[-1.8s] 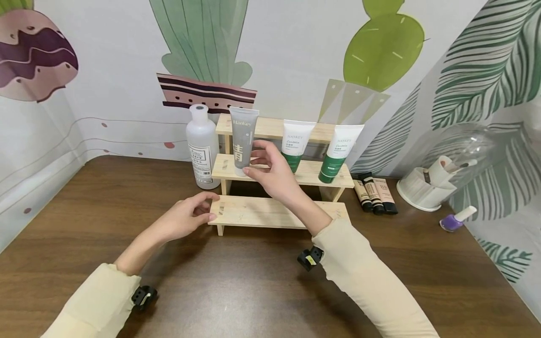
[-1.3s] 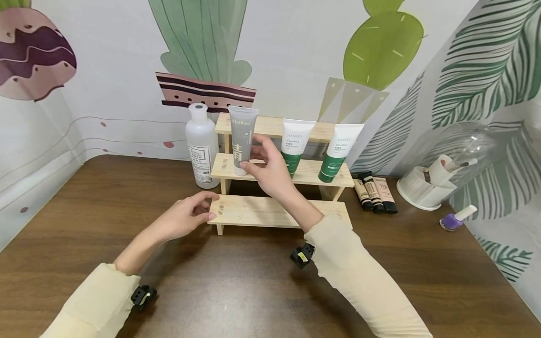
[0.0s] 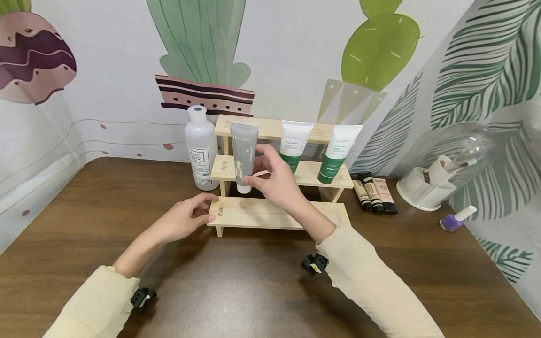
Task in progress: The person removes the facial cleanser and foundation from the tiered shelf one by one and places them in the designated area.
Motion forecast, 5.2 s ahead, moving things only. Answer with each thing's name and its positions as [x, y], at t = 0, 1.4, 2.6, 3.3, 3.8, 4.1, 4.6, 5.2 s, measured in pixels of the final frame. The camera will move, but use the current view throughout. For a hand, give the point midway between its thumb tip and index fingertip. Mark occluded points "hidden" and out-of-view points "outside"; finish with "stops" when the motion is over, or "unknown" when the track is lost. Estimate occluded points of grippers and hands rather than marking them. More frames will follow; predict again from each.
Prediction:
gray tube with white cap: [244, 157] [289, 196] [361, 209] [374, 224] [375, 230] [375, 234] [375, 236] [376, 238]
right hand: [245, 165] [293, 204] [364, 216] [379, 227] [380, 233] [379, 235] stops

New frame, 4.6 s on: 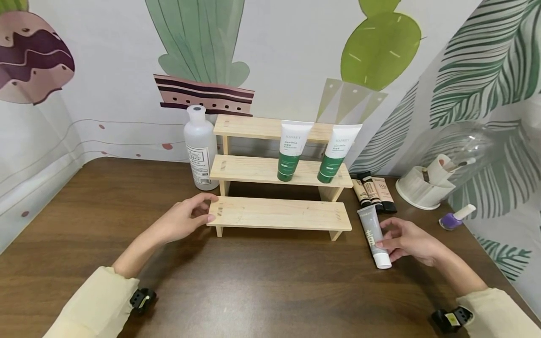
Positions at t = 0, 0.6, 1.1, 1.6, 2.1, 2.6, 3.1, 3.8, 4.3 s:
right hand: [379, 237] [380, 236] [383, 234] [384, 234] [386, 235] [389, 226] [376, 219] [349, 205] [325, 200]

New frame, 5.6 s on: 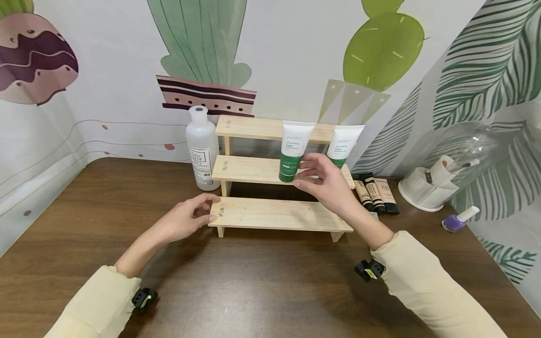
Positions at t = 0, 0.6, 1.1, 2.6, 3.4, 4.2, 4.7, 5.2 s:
white and green cleanser tube: [293, 151] [294, 151] [293, 152] [298, 161] [304, 183] [335, 204] [362, 216] [396, 223]
right hand: [300, 171] [297, 160] [297, 159] [299, 168] [309, 189] [340, 211] [367, 220] [404, 227]

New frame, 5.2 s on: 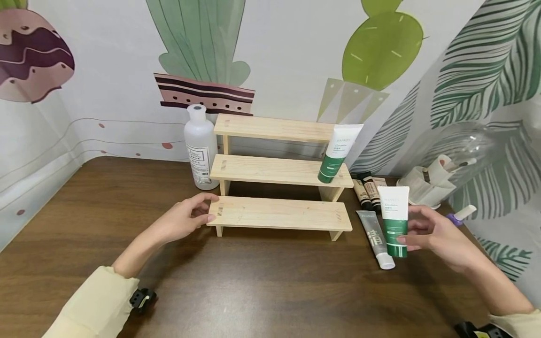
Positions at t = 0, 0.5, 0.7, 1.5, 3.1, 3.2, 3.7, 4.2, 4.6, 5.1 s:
white and green cleanser tube: [395, 222] [407, 237] [407, 242] [399, 242] hidden [400, 244] stops
right hand: [402, 226] [414, 241] [413, 245] [406, 243] unknown

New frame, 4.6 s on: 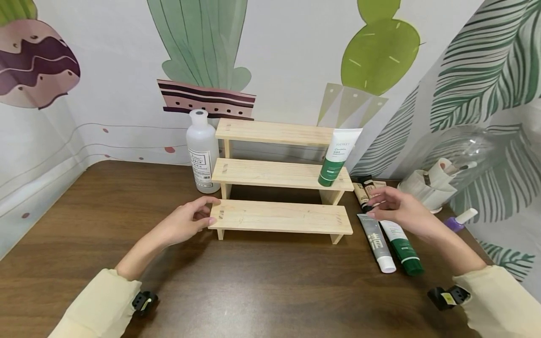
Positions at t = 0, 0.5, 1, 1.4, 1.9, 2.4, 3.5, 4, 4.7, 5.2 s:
white and green cleanser tube: [337, 157] [337, 157] [337, 157] [337, 157] [337, 157] [340, 160] [387, 196] [419, 222] [425, 241] [423, 244]
right hand: [370, 204] [353, 192] [346, 179] [338, 171] [335, 169] [339, 169] [392, 203] [425, 228] [435, 244] [431, 244]

